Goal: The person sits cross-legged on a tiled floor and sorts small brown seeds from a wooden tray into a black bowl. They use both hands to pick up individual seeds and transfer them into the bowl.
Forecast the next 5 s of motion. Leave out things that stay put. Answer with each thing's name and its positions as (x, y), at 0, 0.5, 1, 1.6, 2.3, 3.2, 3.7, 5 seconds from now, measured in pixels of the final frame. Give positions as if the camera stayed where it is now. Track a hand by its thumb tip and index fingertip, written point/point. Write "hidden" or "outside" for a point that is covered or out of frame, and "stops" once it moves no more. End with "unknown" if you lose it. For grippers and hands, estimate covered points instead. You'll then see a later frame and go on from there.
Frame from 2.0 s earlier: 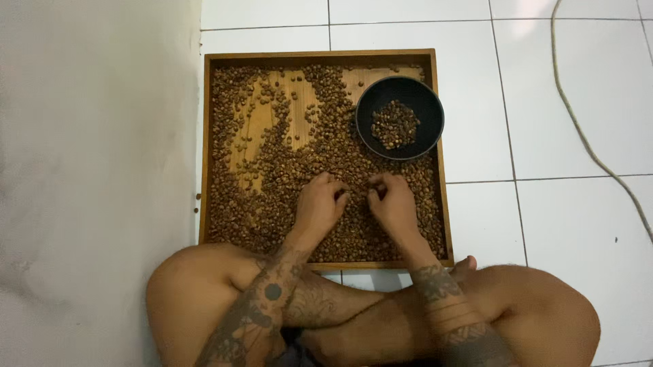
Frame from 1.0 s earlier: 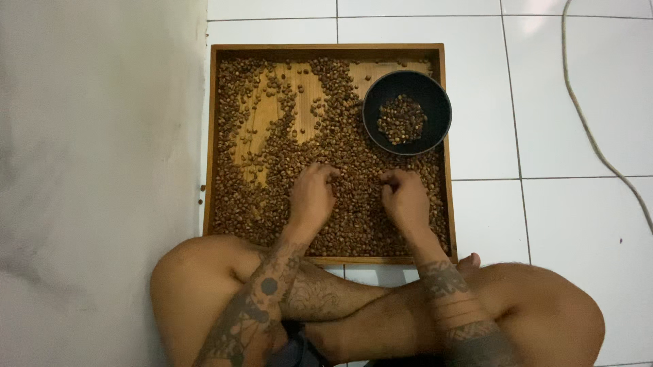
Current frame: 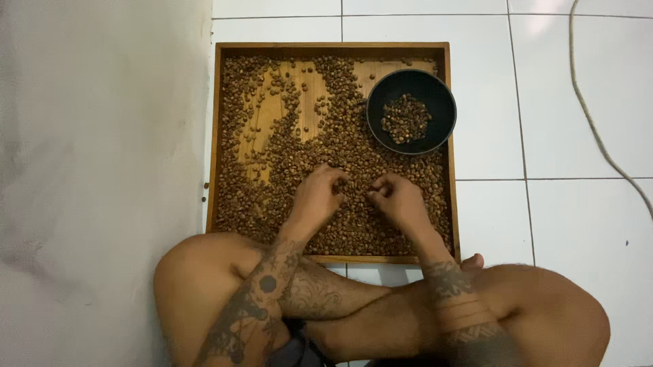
left hand: (342, 197)/(346, 179) (355, 211)/(358, 198) (355, 183)/(355, 179) (336, 191)/(338, 187) (352, 215)/(344, 202) (339, 185)/(341, 183) (347, 202)/(345, 195) (363, 198)/(364, 188)
right hand: (374, 195)/(377, 187) (386, 175)/(383, 164) (383, 177)/(380, 170) (361, 207)/(364, 207) (363, 217)/(372, 218) (367, 210)/(359, 206) (369, 206)/(362, 200) (407, 171)/(393, 178)

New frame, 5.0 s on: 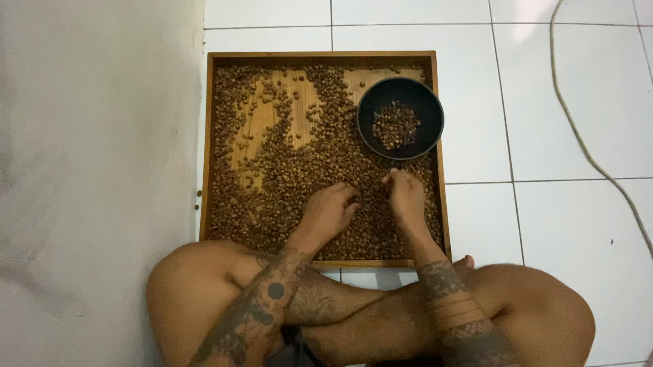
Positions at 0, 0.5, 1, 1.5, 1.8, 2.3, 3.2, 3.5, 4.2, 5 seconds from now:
left hand: (355, 203)/(356, 193) (343, 191)/(345, 186) (339, 194)/(339, 185) (328, 188)/(329, 184) (352, 207)/(353, 197) (334, 195)/(340, 190) (350, 231)/(350, 239) (337, 219)/(341, 210) (333, 213)/(338, 203) (349, 222)/(352, 209)
right hand: (398, 176)/(385, 183) (374, 178)/(363, 185) (358, 201)/(356, 194) (361, 198)/(357, 195) (377, 177)/(367, 184) (377, 191)/(369, 184) (373, 219)/(357, 228) (375, 215)/(361, 205) (366, 207)/(364, 202) (375, 190)/(374, 188)

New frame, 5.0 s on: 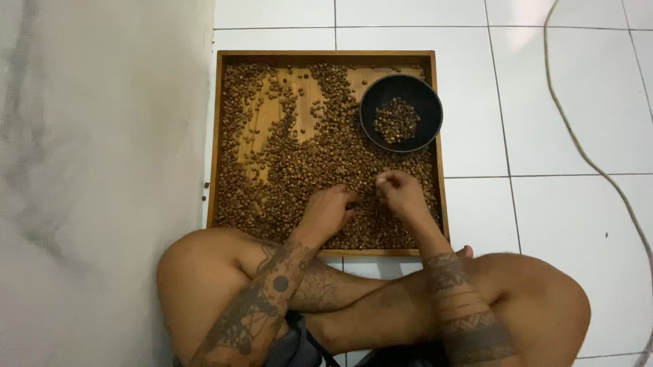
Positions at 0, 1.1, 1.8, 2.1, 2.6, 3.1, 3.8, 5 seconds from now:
left hand: (353, 211)/(355, 200) (335, 213)/(334, 218) (334, 205)/(339, 203) (344, 210)/(350, 206) (344, 195)/(345, 187) (360, 201)/(362, 204) (361, 202)/(361, 204) (330, 199)/(336, 194)
right hand: (378, 181)/(377, 180) (355, 215)/(367, 222) (364, 207)/(362, 199) (373, 193)/(371, 192) (381, 182)/(374, 182) (385, 191)/(379, 193) (383, 197)/(380, 199) (357, 204)/(359, 199)

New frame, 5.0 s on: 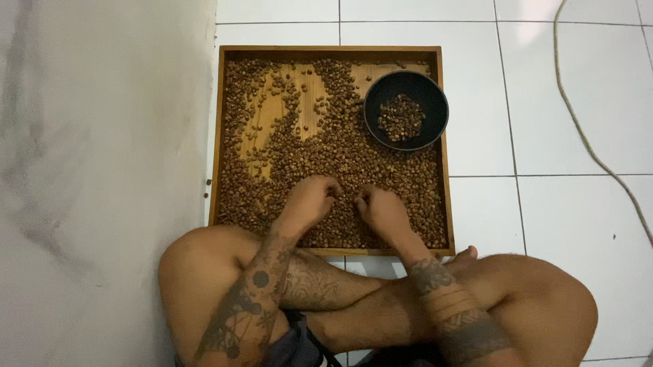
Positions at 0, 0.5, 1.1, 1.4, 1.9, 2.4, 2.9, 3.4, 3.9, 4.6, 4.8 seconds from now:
left hand: (332, 196)/(338, 190) (333, 191)/(337, 185) (317, 208)/(316, 194) (321, 209)/(319, 201) (329, 206)/(324, 197) (360, 182)/(356, 183) (396, 129)/(377, 108) (340, 188)/(314, 165) (345, 150)/(347, 158) (328, 142)/(331, 155) (330, 142)/(332, 155)
right hand: (359, 201)/(362, 196) (363, 200)/(363, 195) (343, 220)/(340, 214) (343, 233)/(346, 230) (352, 230)/(354, 236) (450, 132)/(422, 132) (427, 156)/(420, 149) (400, 165)/(410, 165) (379, 153)/(382, 163) (375, 137)/(377, 148) (380, 147)/(383, 154)

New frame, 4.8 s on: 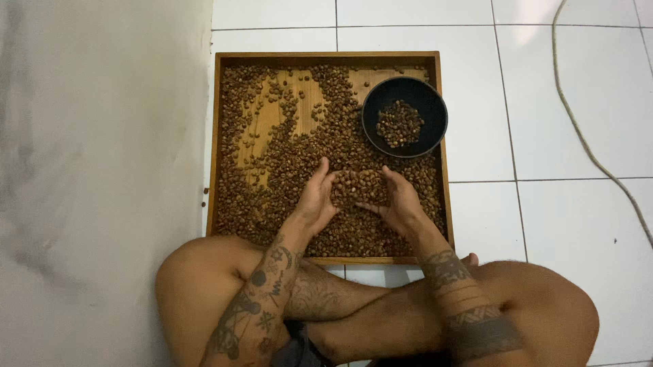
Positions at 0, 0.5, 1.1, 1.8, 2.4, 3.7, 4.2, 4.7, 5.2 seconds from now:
left hand: (328, 153)/(330, 164) (333, 186)/(330, 181) (337, 193)/(340, 186) (349, 209)/(350, 202) (338, 215)/(336, 206) (333, 215)/(340, 211) (344, 221)/(347, 214) (335, 205)/(342, 190) (340, 213)/(346, 202)
right hand: (378, 159)/(381, 164) (395, 190)/(380, 180) (384, 193)/(380, 187) (386, 199)/(382, 195) (365, 253)/(345, 255) (363, 213)/(362, 210) (364, 230)/(361, 227) (390, 192)/(378, 195) (375, 206)/(366, 201)

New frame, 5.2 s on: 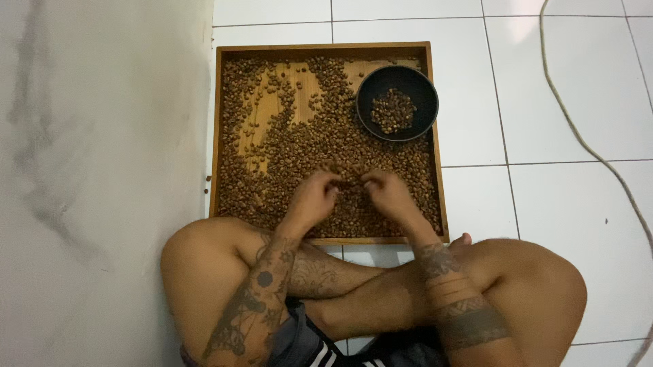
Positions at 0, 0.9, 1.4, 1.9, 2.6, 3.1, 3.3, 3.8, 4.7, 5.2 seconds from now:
left hand: (335, 191)/(341, 181) (341, 201)/(345, 195) (335, 192)/(336, 180) (335, 198)/(340, 194) (321, 203)/(325, 203) (320, 202)/(316, 196) (328, 207)/(323, 204) (331, 179)/(322, 170) (328, 179)/(332, 176) (340, 196)/(340, 192)
right hand: (369, 185)/(361, 181) (373, 191)/(373, 196) (370, 182)/(367, 180) (352, 204)/(357, 199) (368, 205)/(367, 203) (344, 215)/(344, 208) (358, 199)/(358, 193) (371, 176)/(361, 174) (359, 200)/(358, 205) (375, 170)/(370, 172)

